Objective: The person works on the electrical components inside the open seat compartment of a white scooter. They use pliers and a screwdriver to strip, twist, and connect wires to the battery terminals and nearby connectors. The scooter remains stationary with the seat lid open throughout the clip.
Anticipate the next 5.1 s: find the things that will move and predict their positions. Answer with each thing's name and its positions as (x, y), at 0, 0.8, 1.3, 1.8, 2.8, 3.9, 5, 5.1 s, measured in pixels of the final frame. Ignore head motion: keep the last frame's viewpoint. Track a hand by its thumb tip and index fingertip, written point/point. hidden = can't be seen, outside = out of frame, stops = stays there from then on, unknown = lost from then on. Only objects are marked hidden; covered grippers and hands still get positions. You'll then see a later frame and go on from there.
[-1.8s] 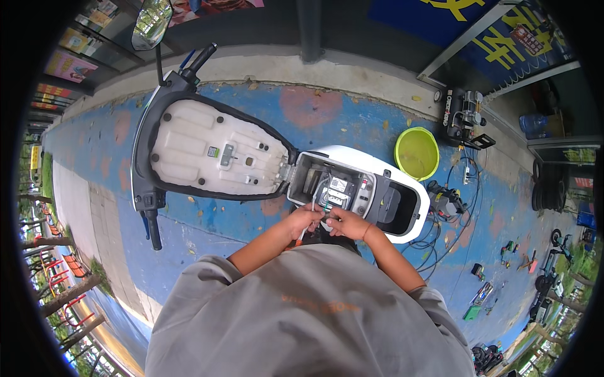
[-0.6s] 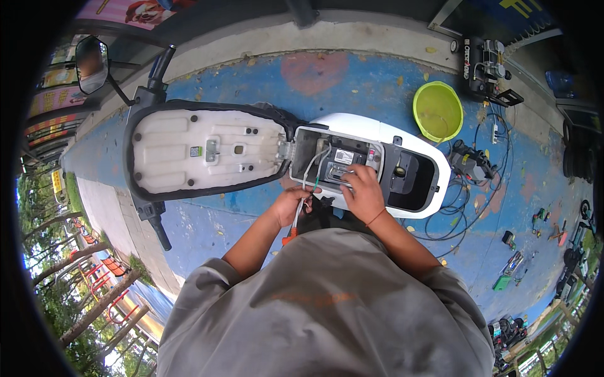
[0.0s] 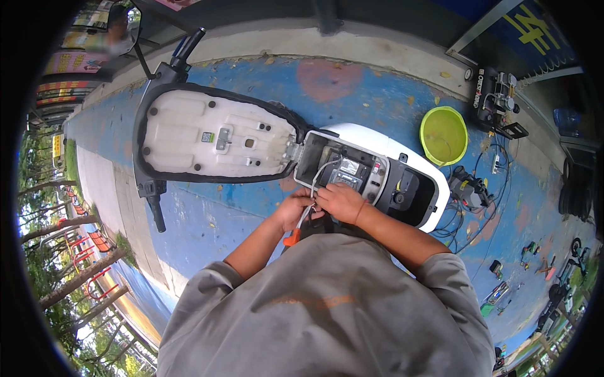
white wires with orange connector: (309, 206) (319, 203) (321, 203) (324, 200) (326, 192) (299, 187) (311, 176) (311, 176)
yellow-handled pliers: (400, 183) (400, 183) (400, 183) (400, 183) (400, 183) hidden (337, 191) (336, 192)
left hand: (314, 200)/(319, 197) (325, 189)/(326, 191) (325, 187)/(326, 189) (327, 189)/(328, 190) (332, 185)/(340, 184) (304, 177)/(309, 181) (317, 168)/(321, 168) (318, 169)/(322, 169)
right hand: (325, 206)/(323, 202) (331, 206)/(332, 202) (334, 206)/(335, 199) (332, 207)/(333, 203) (399, 187)/(399, 185) (402, 180)/(396, 177) (345, 200)/(347, 199) (343, 200)/(345, 200)

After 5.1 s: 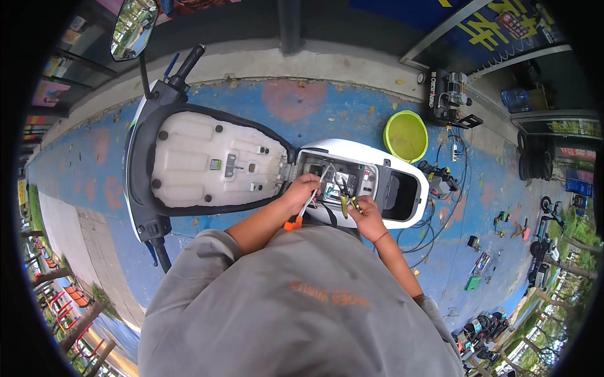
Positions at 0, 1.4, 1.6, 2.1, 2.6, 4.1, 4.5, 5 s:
white wires with orange connector: (313, 192) (319, 192) (320, 191) (325, 196) (309, 184) (298, 178) (296, 187) (298, 191)
yellow-handled pliers: (348, 201) (343, 206) (346, 207) (349, 210) (366, 198) (330, 197) (320, 203) (320, 211)
left hand: (319, 185)/(322, 184) (322, 191)/(321, 189) (323, 193)/(322, 190) (336, 199)/(325, 203) (311, 185)/(308, 188) (294, 183)/(291, 185) (293, 187)/(295, 190) (296, 191)/(296, 192)
right hand: (349, 208)/(350, 208) (338, 210)/(348, 215) (340, 209)/(351, 212) (346, 213)/(356, 212) (362, 205)/(364, 208) (326, 202)/(331, 203) (318, 208)/(322, 213) (318, 208)/(321, 217)

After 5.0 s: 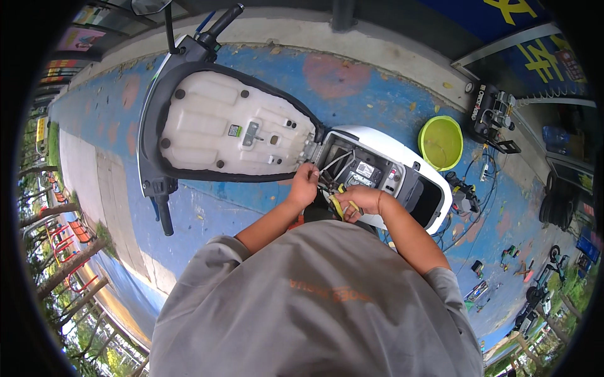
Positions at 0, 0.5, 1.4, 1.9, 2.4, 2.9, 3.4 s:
white wires with orange connector: (319, 173) (325, 183) (339, 192) (339, 194) (339, 194) (342, 199) (312, 177)
yellow-handled pliers: (337, 199) (344, 197) (359, 207) (359, 207) (360, 208) (363, 211) (413, 227)
left hand: (317, 172)/(317, 174) (322, 191)/(322, 189) (340, 195)/(340, 197) (339, 199)/(338, 196) (340, 198)/(337, 196) (352, 207)/(342, 200) (321, 180)/(311, 187)
right hand: (335, 196)/(336, 206) (337, 198)/(348, 208) (358, 215)/(366, 212) (361, 216)/(370, 212) (361, 217)/(371, 211) (360, 219)/(371, 213) (405, 228)/(415, 230)

